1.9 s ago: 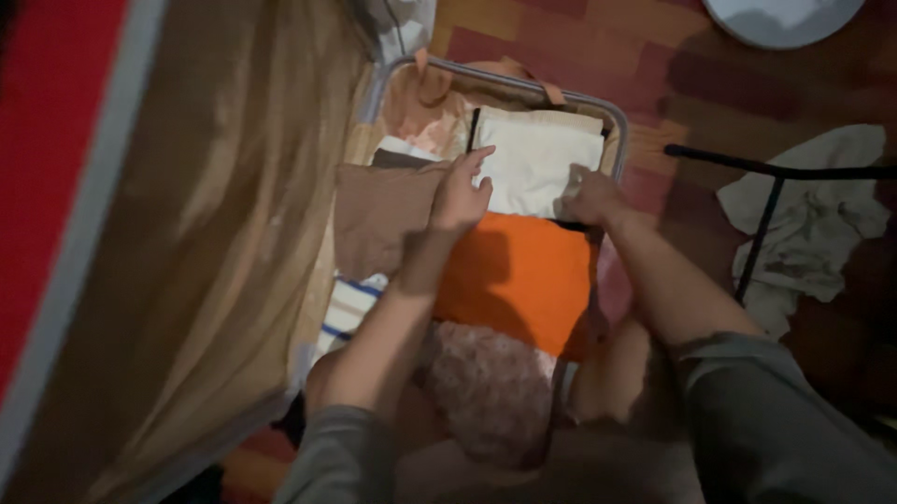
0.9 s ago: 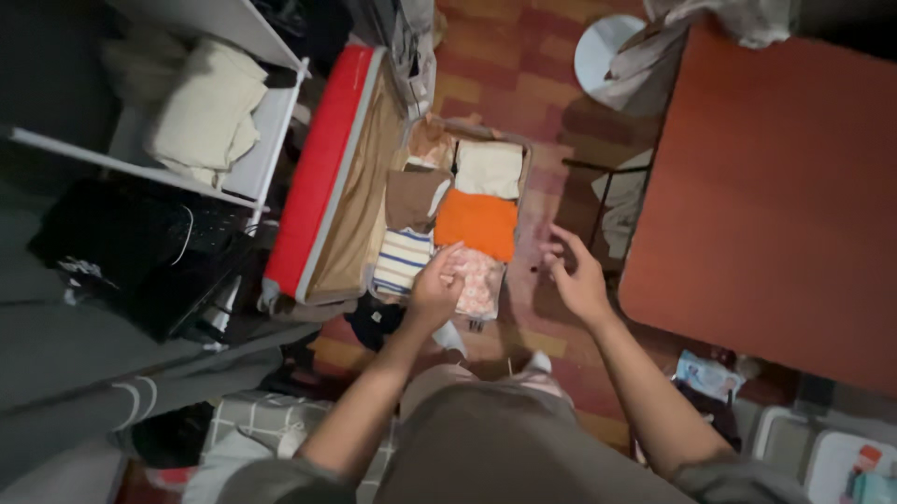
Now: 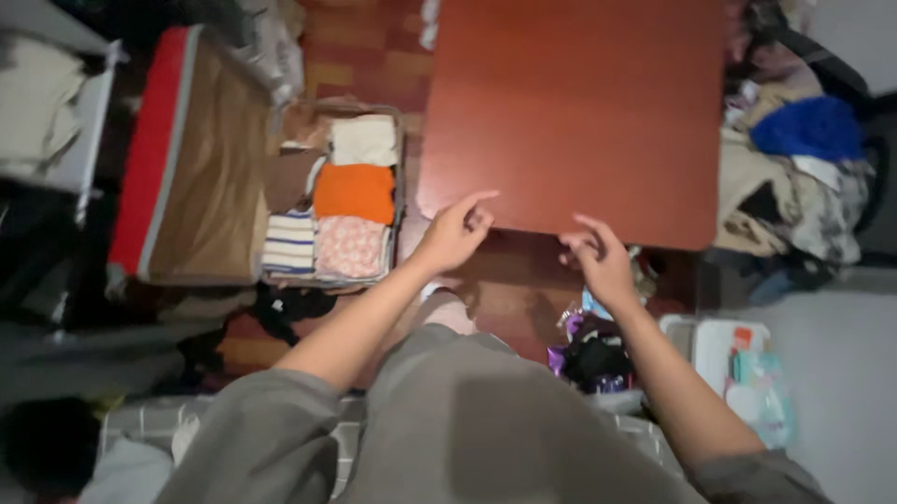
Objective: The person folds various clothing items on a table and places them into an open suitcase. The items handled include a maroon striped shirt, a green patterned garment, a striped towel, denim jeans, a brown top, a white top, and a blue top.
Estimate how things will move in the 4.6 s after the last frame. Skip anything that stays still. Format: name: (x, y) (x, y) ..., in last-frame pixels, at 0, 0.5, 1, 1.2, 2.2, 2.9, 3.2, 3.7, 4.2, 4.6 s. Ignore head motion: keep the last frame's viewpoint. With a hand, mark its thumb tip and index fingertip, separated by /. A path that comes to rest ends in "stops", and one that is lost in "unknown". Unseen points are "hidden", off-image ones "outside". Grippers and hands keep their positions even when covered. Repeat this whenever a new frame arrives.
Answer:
blue T-shirt: (809, 130) (809, 130) (809, 130) (809, 130) (809, 130) (809, 180) (756, 171) (656, 127) (587, 145) (587, 141)
left hand: (482, 221)/(491, 190) (575, 216)/(586, 195) (635, 205)/(647, 188) (684, 205)/(702, 190) (724, 191)/(721, 187) (834, 155)/(841, 158) outside (734, 40)/(744, 26) (639, 45)/(624, 31) (611, 23)/(616, 2)
right hand: (575, 242)/(576, 220) (639, 218)/(656, 196) (683, 224)/(701, 211) (722, 229)/(735, 220) (835, 171)/(843, 158) (864, 178)/(874, 162) outside (813, 78)/(813, 62) (748, 24)/(737, 28) (722, 26)/(735, 3)

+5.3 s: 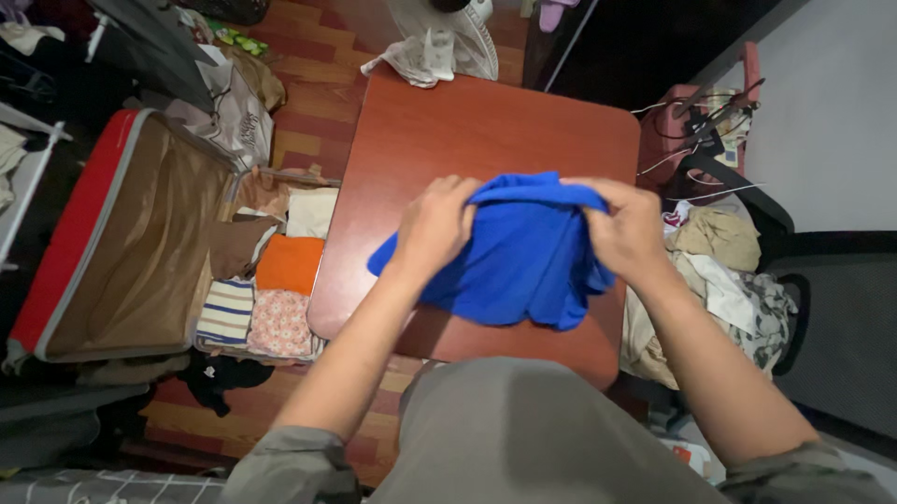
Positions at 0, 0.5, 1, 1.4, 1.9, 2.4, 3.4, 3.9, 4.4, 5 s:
blue T-shirt: (510, 252) (476, 241) (472, 226) (477, 260) (499, 270) (484, 282) (465, 267) (457, 270) (464, 277) (462, 276)
left hand: (474, 201)/(480, 187) (459, 186)/(451, 168) (384, 132)/(388, 127) (378, 150)/(375, 138) (368, 151)/(371, 155) (351, 166)/(339, 155) (340, 184)/(337, 163) (341, 171)/(336, 164) (352, 193)/(347, 168) (348, 191)/(347, 168)
right hand: (583, 197)/(566, 181) (626, 150)/(622, 151) (629, 215)/(627, 204) (653, 207)/(650, 206) (671, 243)/(679, 230) (666, 211)/(676, 204) (603, 233)/(610, 227) (584, 252)/(599, 238) (629, 227)/(623, 235) (626, 231)/(620, 243)

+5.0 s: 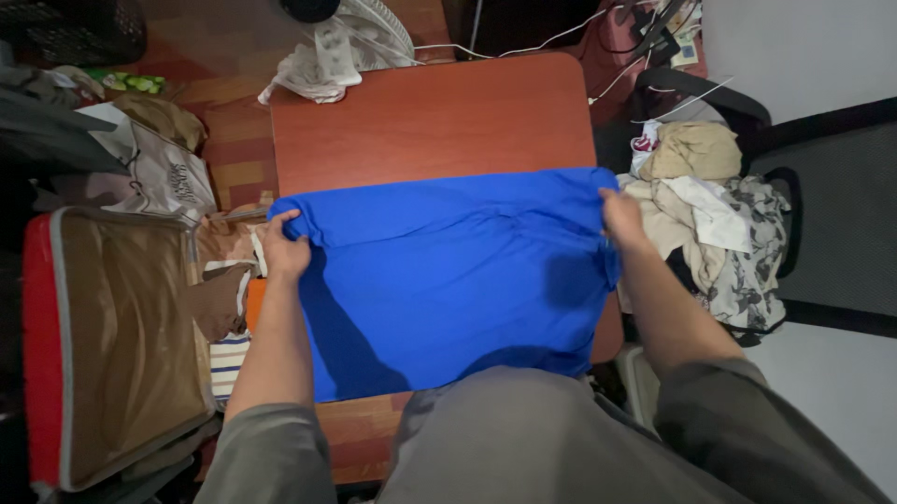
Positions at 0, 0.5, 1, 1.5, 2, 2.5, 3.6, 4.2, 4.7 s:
left hand: (306, 237)/(296, 214) (305, 231)/(296, 206) (450, 230)/(440, 205) (461, 251)/(450, 213) (458, 251)/(450, 217) (458, 251)/(451, 217) (448, 264)/(440, 236) (451, 274)/(440, 238) (446, 266)/(433, 241)
right hand: (602, 188)/(599, 201) (584, 223)/(591, 222) (608, 196)/(610, 208) (628, 185)/(628, 174) (602, 214)/(632, 190) (613, 222)/(610, 207) (587, 261)/(602, 234) (551, 262)/(555, 258) (549, 270)/(552, 247)

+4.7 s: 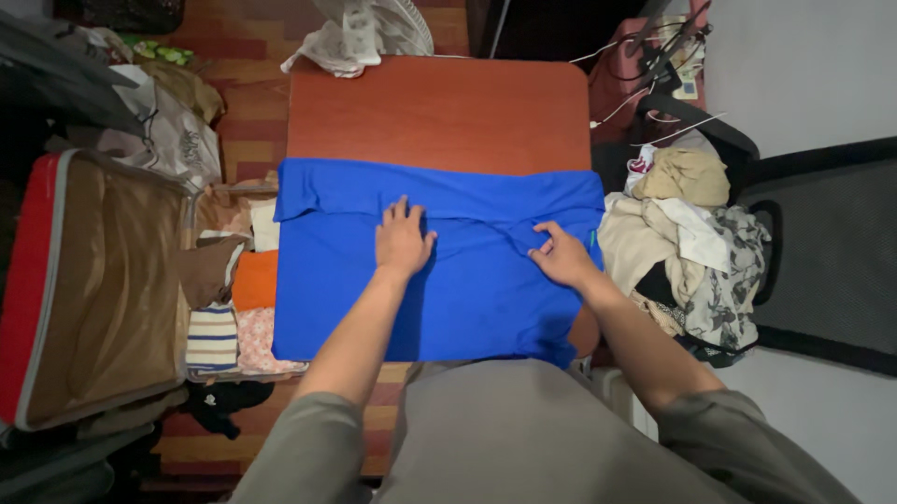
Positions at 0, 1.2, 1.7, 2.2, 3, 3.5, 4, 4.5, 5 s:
blue T-shirt: (440, 263) (434, 256) (433, 248) (433, 248) (441, 237) stops
left hand: (432, 235)/(422, 209) (406, 207)/(372, 147) (405, 204)/(374, 158) (500, 326)/(503, 311) (505, 314)/(498, 297) (523, 314)/(522, 291) (535, 311)/(535, 303) (534, 309)/(535, 301) (532, 301)/(530, 290)
right hand: (531, 253)/(537, 232) (526, 208)/(571, 161) (530, 293)/(539, 268) (529, 312)/(533, 287) (572, 290)/(569, 275) (592, 257)/(607, 243) (606, 234)/(606, 238) (586, 295)/(587, 269) (552, 306)/(560, 297)

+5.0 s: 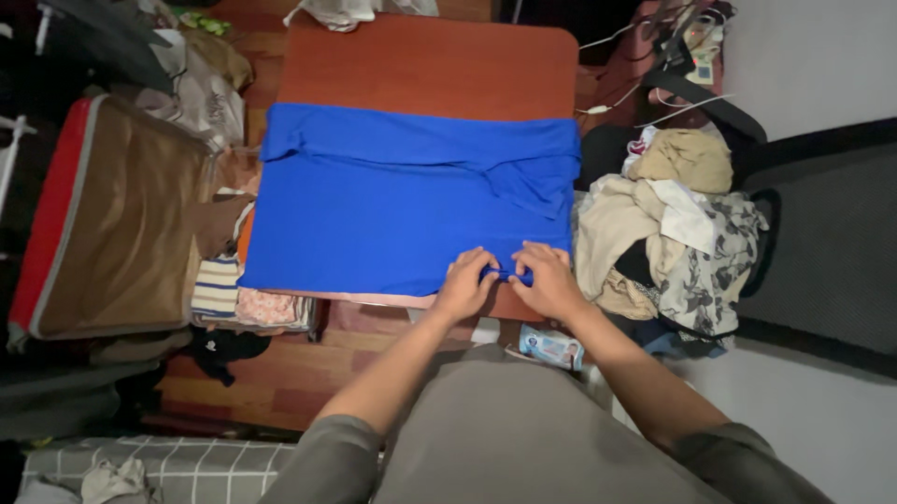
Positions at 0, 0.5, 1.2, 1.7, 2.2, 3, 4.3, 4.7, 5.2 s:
blue T-shirt: (409, 203) (407, 197) (408, 199) (405, 195) (405, 193) (402, 189) (400, 179) (402, 179) (408, 181)
left hand: (495, 275)/(493, 264) (497, 270)/(497, 264) (491, 254)/(486, 247) (482, 244)/(476, 239) (482, 259)/(477, 248) (397, 268)/(404, 248) (245, 157)/(240, 162) (246, 161)/(242, 169) (256, 165)/(245, 175)
right hand: (512, 281)/(521, 272) (506, 274)/(507, 260) (509, 255)/(512, 250) (543, 239)/(553, 241) (538, 230)/(548, 217) (489, 229)/(490, 218) (484, 144)/(504, 135) (507, 160)/(526, 146) (533, 185)/(549, 192)

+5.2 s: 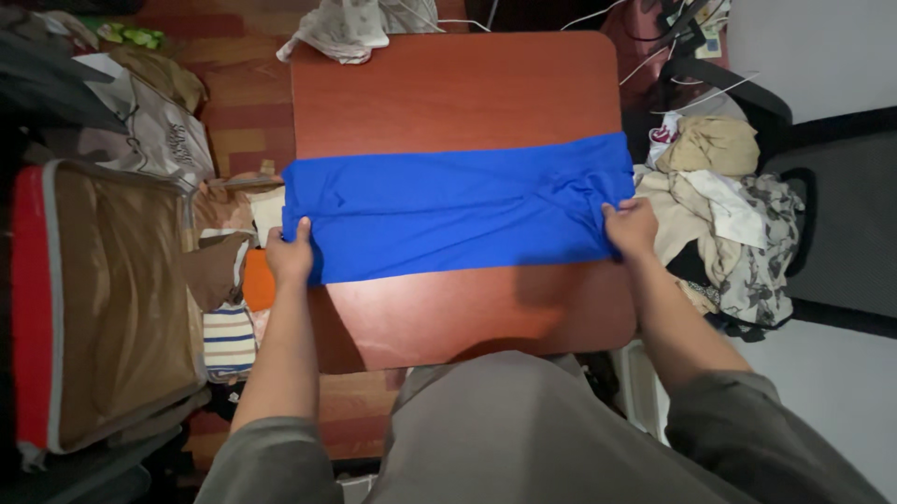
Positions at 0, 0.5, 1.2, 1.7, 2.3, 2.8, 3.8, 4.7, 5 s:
blue T-shirt: (460, 209) (459, 210) (461, 210) (461, 206) (460, 208) (466, 211) (470, 211) (439, 250) (443, 248)
left hand: (306, 220)/(291, 232) (303, 223)/(288, 231) (303, 222)/(291, 231) (303, 220)/(265, 213) (375, 238)/(364, 218) (384, 244)/(371, 220) (313, 214)/(315, 220) (255, 281)/(239, 283) (302, 255)/(266, 251)
right hand: (606, 204)/(621, 208) (620, 187)/(638, 190) (619, 220)/(645, 227) (636, 200)/(648, 206) (610, 201)/(622, 189) (547, 219)/(571, 176) (529, 232)/(556, 183) (492, 267)/(502, 212) (482, 264)/(493, 209)

